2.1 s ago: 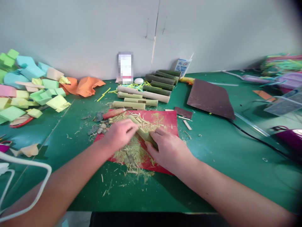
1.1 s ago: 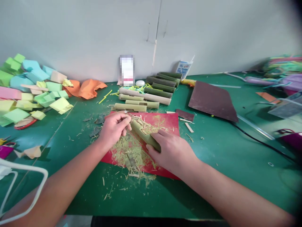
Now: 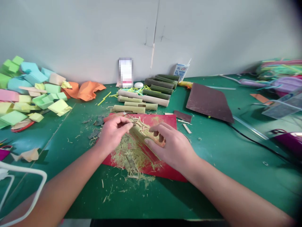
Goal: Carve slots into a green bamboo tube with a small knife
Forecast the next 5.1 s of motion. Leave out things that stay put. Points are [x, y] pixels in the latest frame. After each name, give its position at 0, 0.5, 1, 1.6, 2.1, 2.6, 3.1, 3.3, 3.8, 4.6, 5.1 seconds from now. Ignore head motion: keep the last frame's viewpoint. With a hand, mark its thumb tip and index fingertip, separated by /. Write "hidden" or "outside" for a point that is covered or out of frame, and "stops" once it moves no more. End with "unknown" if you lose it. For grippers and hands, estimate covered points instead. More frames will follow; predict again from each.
small dark scrap of sandpaper: [129, 124] [126, 121] [120, 123] [120, 124] [123, 127] [124, 126] [124, 126] [123, 126] [123, 126] [120, 123] [119, 124]
left hand: [133, 125]/[132, 125] [127, 120]/[127, 122] [128, 123]/[129, 120] [126, 123]/[127, 123] [129, 126]/[131, 125] [129, 126]/[131, 123] [129, 126]/[130, 124] [130, 125]/[132, 125] [129, 124]/[132, 123] [126, 123]/[127, 121] [127, 122]/[128, 122]
right hand: [149, 139]/[151, 133] [152, 144]/[158, 146] [157, 141]/[159, 140] [155, 142]/[160, 141] [154, 143]/[160, 142] [154, 144]/[158, 143] stops

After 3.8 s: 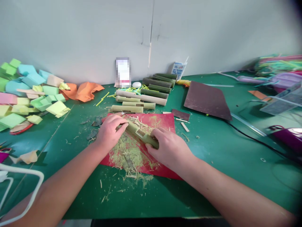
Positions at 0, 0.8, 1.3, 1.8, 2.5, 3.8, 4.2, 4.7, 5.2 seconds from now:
small dark scrap of sandpaper: [120, 126] [117, 123] [116, 123] [120, 119] [119, 123] [123, 128] [122, 128] [122, 129] hidden
left hand: [127, 124]/[129, 123] [123, 123]/[125, 120] [124, 122]/[125, 121] [122, 120]/[124, 119] [125, 123]/[126, 122] [127, 129]/[130, 123] [126, 127]/[129, 124] [129, 127]/[131, 126] [133, 130]/[135, 130]

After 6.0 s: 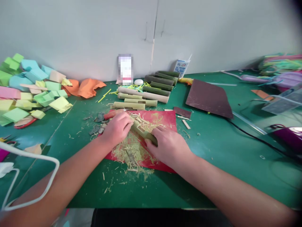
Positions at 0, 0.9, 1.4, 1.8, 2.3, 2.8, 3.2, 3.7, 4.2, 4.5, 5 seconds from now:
small dark scrap of sandpaper: hidden hidden hidden [130, 128] [122, 119] [123, 115] [122, 118] [121, 118] [124, 121] [124, 122] [130, 128]
left hand: [135, 126]/[137, 126] [132, 123]/[135, 122] [135, 125]/[136, 126] [137, 128]/[139, 128] [128, 118]/[129, 116] [127, 117]/[129, 117] [127, 118]/[128, 118] [125, 117]/[127, 117] [130, 121]/[131, 118] [130, 122]/[132, 121] [133, 123]/[132, 126]

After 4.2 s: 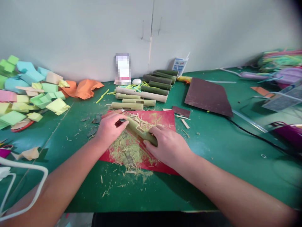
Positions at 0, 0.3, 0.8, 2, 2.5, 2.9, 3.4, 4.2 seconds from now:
small dark scrap of sandpaper: [121, 122] [121, 123] [127, 129] [123, 125] [124, 127] hidden hidden [125, 126]
left hand: [128, 122]/[128, 118] [127, 122]/[130, 121] [131, 124]/[130, 127] [132, 126]/[133, 126] [132, 127]/[133, 129] [131, 128]/[133, 129] [132, 128]/[134, 129] [131, 126]/[133, 126]

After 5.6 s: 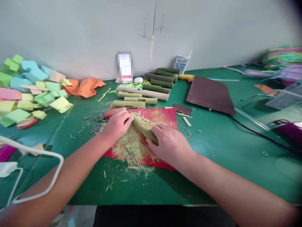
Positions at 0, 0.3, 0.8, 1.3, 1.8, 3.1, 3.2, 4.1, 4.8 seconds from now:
small dark scrap of sandpaper: [127, 120] [127, 120] [127, 121] [130, 128] [129, 125] [127, 123] [127, 123] [134, 132] [126, 122]
left hand: [135, 122]/[135, 125] [135, 122]/[135, 124] [135, 122]/[135, 124] [135, 123]/[136, 124] [137, 124]/[138, 126] [137, 126]/[138, 128] [135, 123]/[135, 125] [139, 129]/[141, 129] [132, 120]/[134, 120]

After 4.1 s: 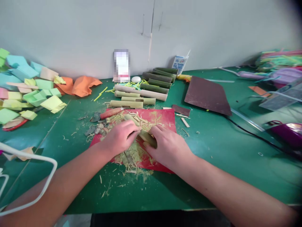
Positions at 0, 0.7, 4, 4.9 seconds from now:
small dark scrap of sandpaper: [133, 132] [124, 122] [126, 116] [122, 122]
left hand: [138, 129]/[140, 129] [130, 120]/[132, 120] [125, 122]/[131, 116] [127, 120]/[131, 117]

